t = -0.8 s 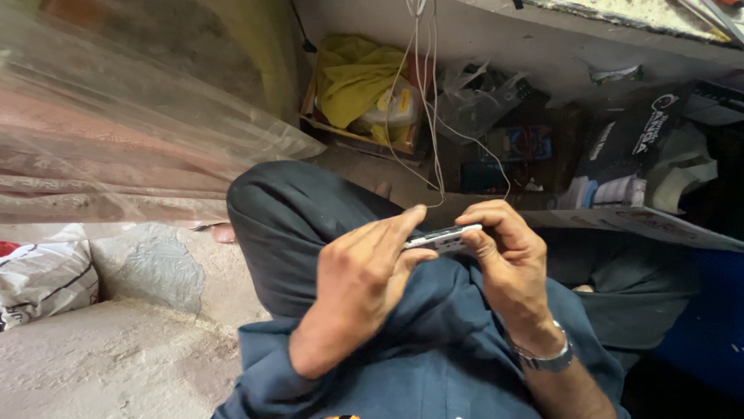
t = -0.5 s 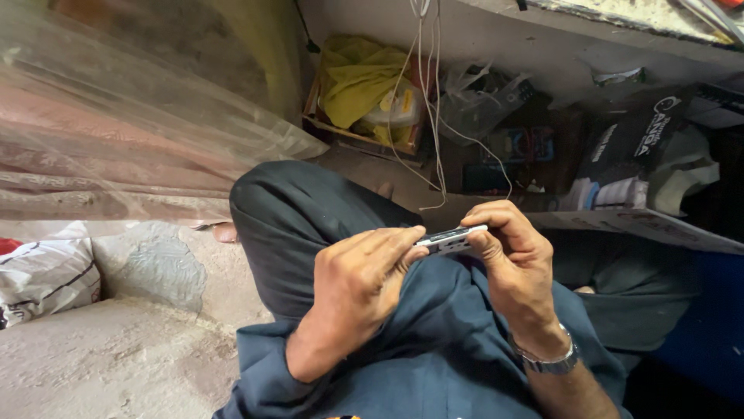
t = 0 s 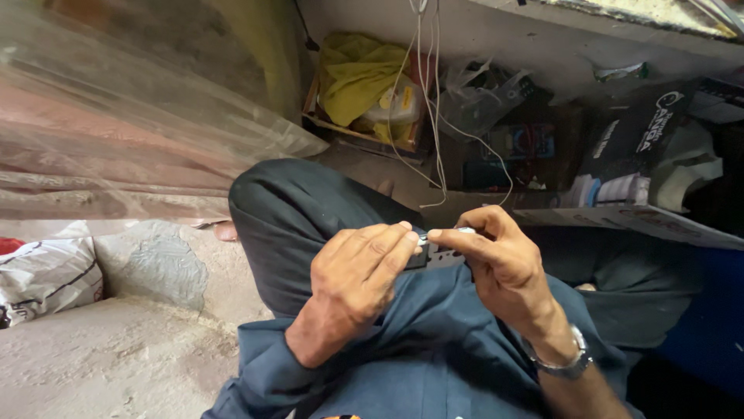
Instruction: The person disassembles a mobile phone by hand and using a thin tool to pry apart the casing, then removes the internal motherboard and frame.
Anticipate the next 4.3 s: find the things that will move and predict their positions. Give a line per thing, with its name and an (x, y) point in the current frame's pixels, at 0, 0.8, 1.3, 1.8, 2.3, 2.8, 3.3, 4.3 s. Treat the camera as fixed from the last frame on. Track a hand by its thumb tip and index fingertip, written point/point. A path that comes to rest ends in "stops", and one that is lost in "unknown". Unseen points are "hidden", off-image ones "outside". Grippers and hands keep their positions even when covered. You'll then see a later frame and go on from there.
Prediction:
white smartphone without back cover: (430, 249) (426, 258) (435, 255) (445, 251) (424, 246) (425, 227) (432, 193) (441, 183)
left hand: (403, 256)/(412, 233) (416, 265)/(419, 240) (421, 260)/(419, 242) (432, 259)/(433, 239) (406, 238)/(409, 222) (396, 209)/(409, 196) (413, 203)/(426, 193) (419, 194)/(434, 188)
right hand: (463, 246)/(439, 233) (451, 253)/(452, 238) (453, 258)/(465, 228) (451, 262)/(453, 239) (463, 247)/(459, 233) (448, 242)/(439, 233) (455, 232)/(442, 224) (469, 198)/(461, 188)

